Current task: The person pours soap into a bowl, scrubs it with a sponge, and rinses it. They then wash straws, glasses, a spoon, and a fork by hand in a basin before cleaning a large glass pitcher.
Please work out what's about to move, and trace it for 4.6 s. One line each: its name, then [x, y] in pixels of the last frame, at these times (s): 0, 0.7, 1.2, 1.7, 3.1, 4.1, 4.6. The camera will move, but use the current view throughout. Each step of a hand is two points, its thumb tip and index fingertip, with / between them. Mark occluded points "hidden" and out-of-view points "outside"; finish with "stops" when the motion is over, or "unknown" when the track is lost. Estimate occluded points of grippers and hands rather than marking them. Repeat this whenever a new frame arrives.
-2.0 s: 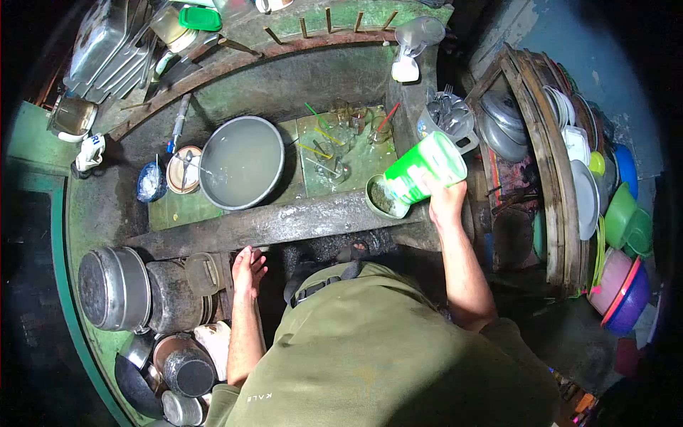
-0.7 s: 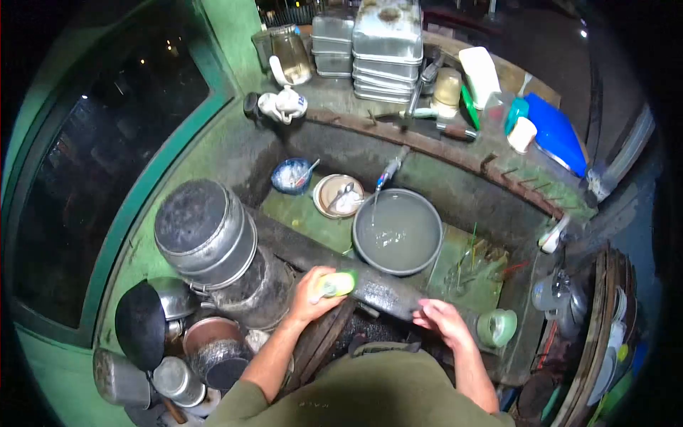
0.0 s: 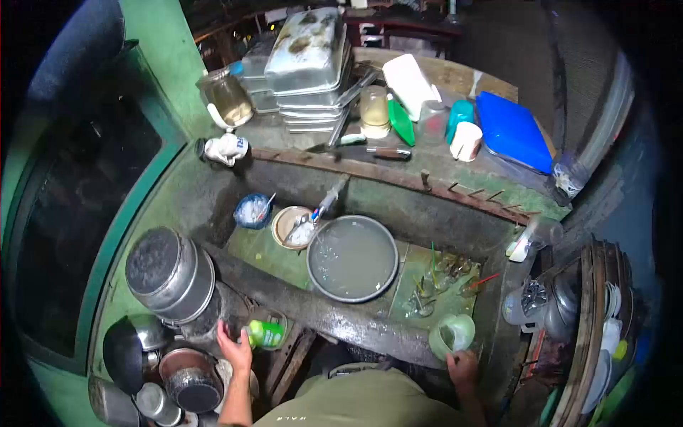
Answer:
light green soap bowl: [451, 336] [317, 230] [324, 241] [323, 236] [324, 235] [342, 247] [457, 338]
left hand: [243, 332]/[220, 321] [311, 240]/[304, 230] [308, 238]/[306, 226] [309, 233]/[308, 224] [313, 237]/[311, 228] [328, 250]/[326, 237] [448, 337]/[447, 325]
right hand: [448, 357]/[456, 358] [319, 243]/[321, 237] [314, 245]/[325, 238] [314, 238]/[321, 231] [314, 244]/[313, 233] [369, 281]/[373, 270] [448, 357]/[453, 353]

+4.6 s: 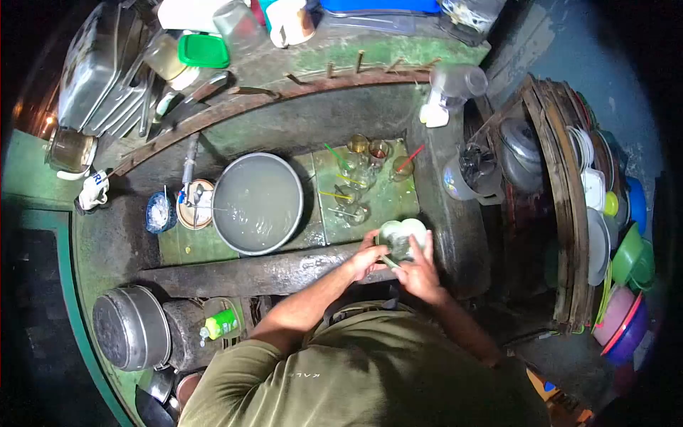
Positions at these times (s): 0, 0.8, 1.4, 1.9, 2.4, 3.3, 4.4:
light green soap bowl: [402, 242] [421, 247] stops
yellow and white straws: [335, 195] [309, 182] [262, 220] [258, 242] [258, 298] [259, 312] [224, 254]
green and yellow straws: [335, 156] [335, 156] [387, 135] [389, 189] [396, 185] [324, 166] [215, 259]
red straw: [411, 157] [411, 157] [411, 157] [411, 157] [411, 157] [308, 194] [185, 259]
left hand: [387, 249]/[383, 233] [306, 179]/[310, 179] [249, 205]/[257, 207] [245, 220]/[259, 215] [231, 281]/[240, 274] [235, 302]/[241, 291] [203, 249]/[206, 247]
right hand: [398, 272]/[402, 266] [345, 180]/[347, 176] [379, 130]/[378, 136] [395, 144]/[393, 149] [385, 148]/[385, 147] [304, 178]/[294, 170] [248, 278]/[250, 269]

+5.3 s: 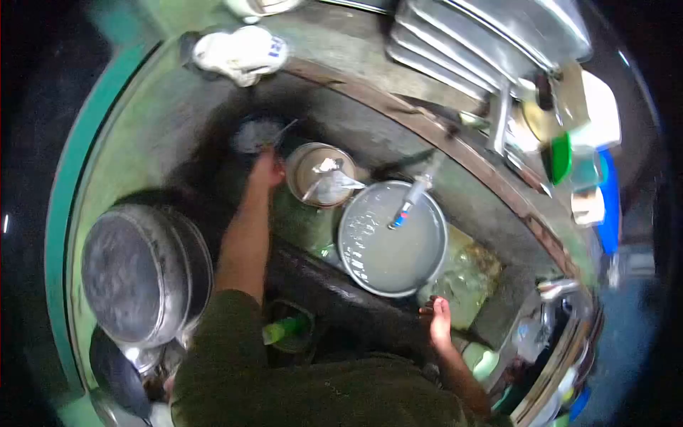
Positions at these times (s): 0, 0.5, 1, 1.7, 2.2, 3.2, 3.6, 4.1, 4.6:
worn gray-green scouring sponge: [481, 360] [481, 360] [481, 360] [481, 360] [481, 360] [488, 363] [486, 364] [510, 371] [501, 375]
yellow and white straws: [310, 189] [283, 149] stops
clear glass mug: hidden [499, 288] [485, 286] [459, 303] [428, 271] [468, 359] [454, 354] [485, 360] [495, 380]
left hand: [265, 149]/[272, 153] [272, 185]/[273, 182] [340, 328]/[332, 308] [429, 305]/[432, 274] [420, 279]/[425, 260] [454, 366]/[462, 342] [442, 360]/[449, 333] [467, 363]/[484, 338] [477, 379]/[505, 359]
right hand: [437, 297]/[431, 298] [460, 325]/[458, 326] [481, 285]/[482, 285] [465, 327]/[472, 311] [480, 393]/[484, 391] [491, 358]/[490, 354] [503, 364]/[504, 357] [516, 371]/[521, 363] [496, 378]/[501, 372]

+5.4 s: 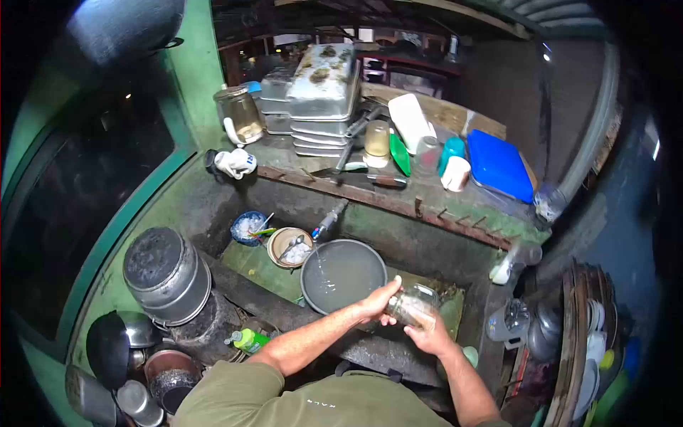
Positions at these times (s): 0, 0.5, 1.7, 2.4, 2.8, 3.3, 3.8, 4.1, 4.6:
worn gray-green scouring sponge: [414, 315] [433, 306] [410, 293] [399, 313] [410, 318] [427, 324] [448, 332] [446, 317] [455, 318]
clear glass mug: [411, 305] [424, 297] [392, 295] [340, 290] [339, 285] hidden hidden hidden hidden
left hand: [400, 281]/[406, 293] [420, 297]/[419, 282] [389, 288]/[398, 294] [344, 293]/[339, 289] [339, 293]/[333, 287] [400, 310]/[408, 325] [426, 319]/[430, 317] [427, 322]/[430, 323] [426, 312]/[423, 321]
right hand: [409, 328]/[409, 307] [428, 305]/[427, 299] [409, 283]/[408, 284] [393, 314]/[402, 309] [407, 316]/[413, 313] [418, 309]/[422, 304] [452, 323]/[455, 321] [455, 300]/[456, 298] [462, 300]/[462, 297]

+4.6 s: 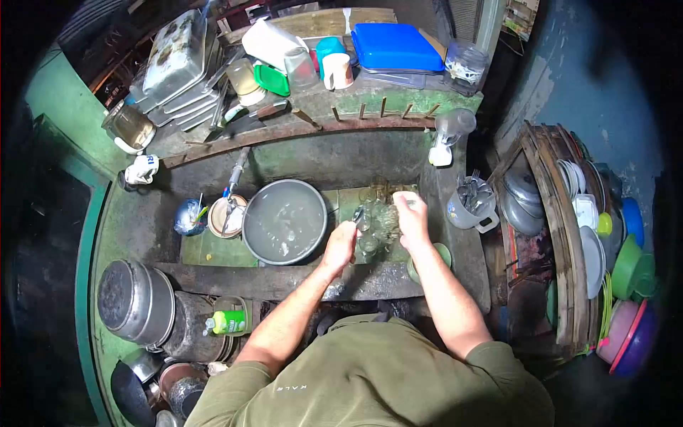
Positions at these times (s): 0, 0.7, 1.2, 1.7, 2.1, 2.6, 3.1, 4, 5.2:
worn gray-green scouring sponge: [392, 221] [385, 221] [401, 235] [412, 231] [414, 235] [404, 226] [411, 214] [396, 244] [445, 294]
metal spoons: [356, 220] [370, 232] [380, 228] [384, 227] [383, 236] [389, 234] [396, 230] [375, 216] [316, 221]
left hand: [354, 226]/[358, 236] [377, 241]/[376, 234] [382, 236]/[380, 237] [383, 232]/[384, 235] [387, 231]/[384, 231] [399, 240]/[404, 227] [387, 245]/[393, 237] [371, 244]/[377, 243] [320, 229]/[320, 219]
right hand: [390, 198]/[391, 196] [376, 217]/[387, 209] [407, 224]/[408, 206] [416, 219]/[418, 205] [419, 224]/[418, 209] [406, 220]/[406, 204] [415, 196]/[418, 202] [406, 216]/[397, 221] [451, 272]/[446, 280]

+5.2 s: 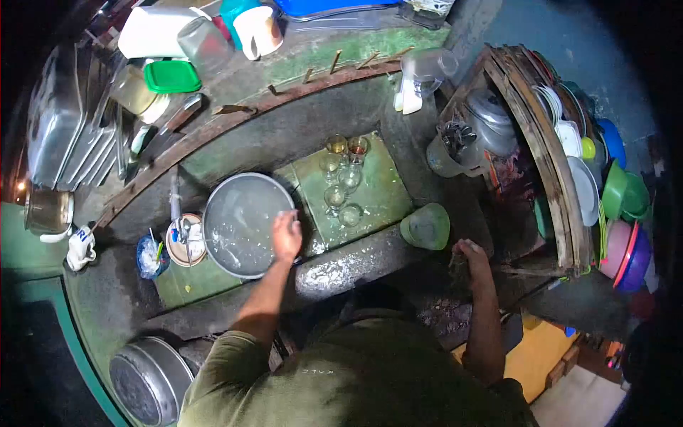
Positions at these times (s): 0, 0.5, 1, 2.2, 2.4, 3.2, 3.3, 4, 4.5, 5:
worn gray-green scouring sponge: [460, 267] [489, 266] [457, 252] [409, 250] [414, 252] [409, 258] [407, 258] [403, 251] [410, 254] [417, 254]
clear glass mug: [350, 216] [350, 218] [245, 242] [204, 250] [203, 247] [193, 242] [195, 245] [194, 242] [183, 262] [192, 236]
left hand: [294, 226]/[289, 215] [353, 232]/[349, 232] [248, 233]/[253, 238] [192, 252]/[194, 255] [206, 242]/[205, 243] [204, 249]/[203, 251] [204, 251]/[201, 253] [206, 248]/[203, 248] [179, 276]/[180, 278] [201, 240]/[200, 241]
right hand: [461, 241]/[456, 250] [485, 249]/[481, 256] [453, 230]/[451, 238] [406, 219]/[404, 225] [412, 222]/[411, 229] [408, 228]/[406, 235] [406, 226]/[404, 233] [401, 221]/[401, 228] [406, 223]/[404, 225] [417, 225]/[413, 232]

